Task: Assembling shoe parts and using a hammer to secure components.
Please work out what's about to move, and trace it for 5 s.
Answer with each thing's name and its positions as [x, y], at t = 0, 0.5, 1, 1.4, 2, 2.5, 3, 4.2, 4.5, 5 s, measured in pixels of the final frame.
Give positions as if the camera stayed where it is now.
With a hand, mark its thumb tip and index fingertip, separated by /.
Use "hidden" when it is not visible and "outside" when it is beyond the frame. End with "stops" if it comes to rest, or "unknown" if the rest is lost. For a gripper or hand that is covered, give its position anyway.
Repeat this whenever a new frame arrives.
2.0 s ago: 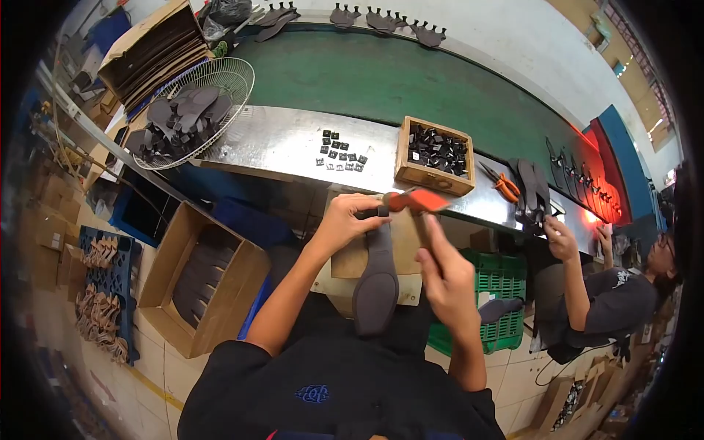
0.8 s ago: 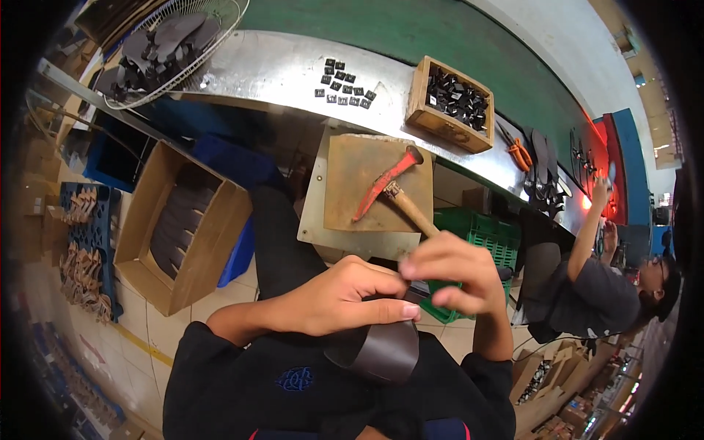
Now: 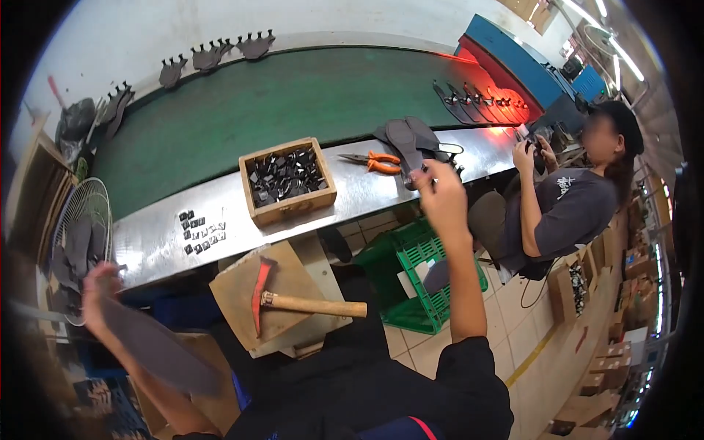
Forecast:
red-headed hammer with wooden handle: [284, 301] [284, 301] [289, 291] [421, 272] [375, 235] [306, 227] [307, 250] [261, 259] [259, 265] [281, 278]
dark high-heel shoe sole: [154, 343] [75, 245] stops
dark high-heel shoe sole: [405, 146] [410, 147] [186, 388] [273, 315] [252, 290] [252, 290] [252, 290] [291, 326] stops
small black heel tip: hidden hidden hidden hidden hidden [262, 284] [279, 289] hidden hidden [260, 268]
left hand: [95, 284]/[104, 276] [221, 257]/[164, 202] [229, 324]/[171, 279] [269, 253]/[237, 217] [200, 219]/[198, 218] [261, 303]/[272, 295] [279, 302]/[275, 296] [267, 277]/[260, 262] stops
right hand: [403, 182]/[417, 171] [424, 138]/[420, 155] [319, 316]/[315, 275] [405, 298]/[412, 296] [340, 257]/[339, 262] [269, 281]/[259, 269] [287, 289]/[288, 284] [273, 272]/[265, 258] [276, 275]/[266, 261] [308, 314]/[296, 279]

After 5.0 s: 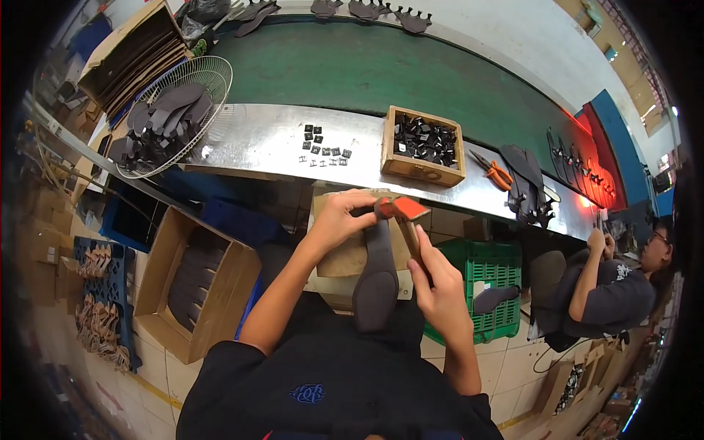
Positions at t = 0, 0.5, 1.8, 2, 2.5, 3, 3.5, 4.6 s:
red-headed hammer with wooden handle: [407, 223] [477, 223] [387, 250] stops
dark high-heel shoe sole: [376, 277] [375, 275] [386, 389] [388, 382] [396, 387] [399, 381] [388, 346] [261, 157]
small black heel tip: [375, 209] [376, 210] [417, 345] [412, 333] [424, 341] [424, 332] [415, 298] hidden
left hand: [378, 220]/[380, 206] [376, 236]/[348, 166] [408, 357]/[412, 377] [406, 350]/[413, 369] [417, 355]/[418, 376] [418, 346]/[423, 366] [414, 315]/[417, 333] [187, 127]/[202, 132]
right hand: [416, 266]/[425, 230] [440, 265]/[456, 225] [436, 333]/[402, 350] [440, 327]/[395, 337] [448, 322]/[410, 347] [453, 316]/[410, 338] [475, 290]/[441, 271] [583, 209]/[575, 204]

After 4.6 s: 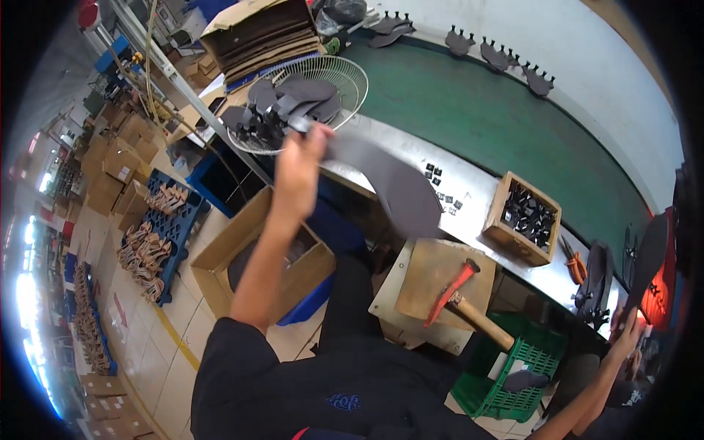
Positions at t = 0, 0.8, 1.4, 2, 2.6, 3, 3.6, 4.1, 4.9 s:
red-headed hammer with wooden handle: [464, 307] [463, 304] [531, 392] [545, 279] [518, 297] [518, 268] [491, 247] [488, 259] [507, 290]
dark high-heel shoe sole: [383, 178] [330, 73] stops
dark high-heel shoe sole: [647, 264] [447, 296] [483, 305] [483, 305] [483, 305] [453, 293] [468, 343] [453, 340] [456, 340]
small black heel tip: hidden hidden hidden [504, 244] [482, 297] [491, 273] [474, 258] [476, 262] [475, 266]
left hand: [325, 131]/[336, 139] [457, 335]/[458, 257] [438, 179]/[434, 175] [483, 252]/[499, 245] [460, 302]/[472, 297] [466, 225]/[465, 210] [474, 278]/[474, 262] [474, 279]/[475, 263] [474, 278]/[478, 266]
right hand: [639, 322]/[635, 315] [463, 320]/[491, 300] [515, 376]/[509, 382] [526, 285]/[527, 263] [489, 300]/[485, 294] [497, 280]/[493, 273] [482, 266]/[483, 254] [478, 274]/[484, 260] [496, 325]/[517, 296]

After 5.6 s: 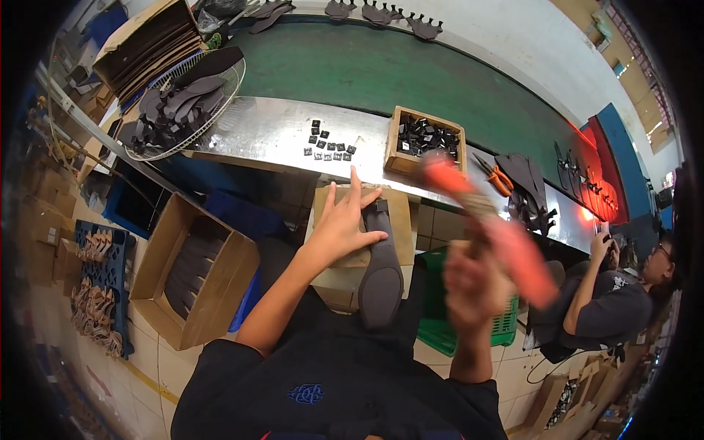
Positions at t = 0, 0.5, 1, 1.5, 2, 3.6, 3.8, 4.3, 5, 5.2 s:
red-headed hammer with wooden handle: [480, 225] [442, 210] [389, 244] [392, 246] [392, 246] [402, 254] [465, 274] [459, 230] [439, 179] [410, 174]
dark high-heel shoe sole: [381, 272] [379, 270] [360, 358] [355, 368] [181, 81] [194, 96] stops
dark high-heel shoe sole: hidden hidden hidden hidden [544, 200] [354, 272] [361, 260] [364, 250] [359, 250] [363, 260]
small black heel tip: hidden hidden hidden hidden hidden hidden hidden hidden [400, 192] [381, 187]
left hand: [384, 235]/[351, 165] [382, 233]/[378, 197] [383, 330]/[388, 332] [386, 358]/[394, 366] [118, 98]/[123, 99] [361, 227]/[338, 191] [365, 200]/[354, 173] [341, 144]/[339, 139] [377, 185]/[369, 172] [376, 204]/[371, 190]
right hand: [445, 252]/[450, 224] [439, 233]/[437, 216] [397, 277]/[391, 253] [402, 349]/[396, 330] [554, 223]/[560, 223] [424, 280]/[434, 254] [448, 296]/[455, 287] [437, 232]/[430, 229] [404, 205]/[407, 194] [388, 197]/[388, 185]

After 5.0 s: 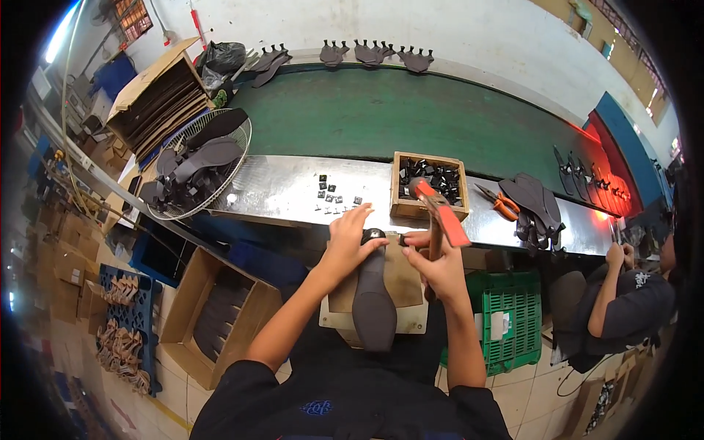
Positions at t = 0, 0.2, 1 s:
red-headed hammer with wooden handle: [438, 223] [411, 221] [389, 245]
dark high-heel shoe sole: [373, 295] [377, 303] [387, 314]
small black heel tip: [403, 240] [386, 236] [375, 250]
left hand: [383, 234]/[374, 223] [384, 252]/[378, 239] [378, 262]/[374, 246]
right hand: [407, 252]/[409, 241] [393, 245]/[392, 233] [387, 260]/[383, 247]

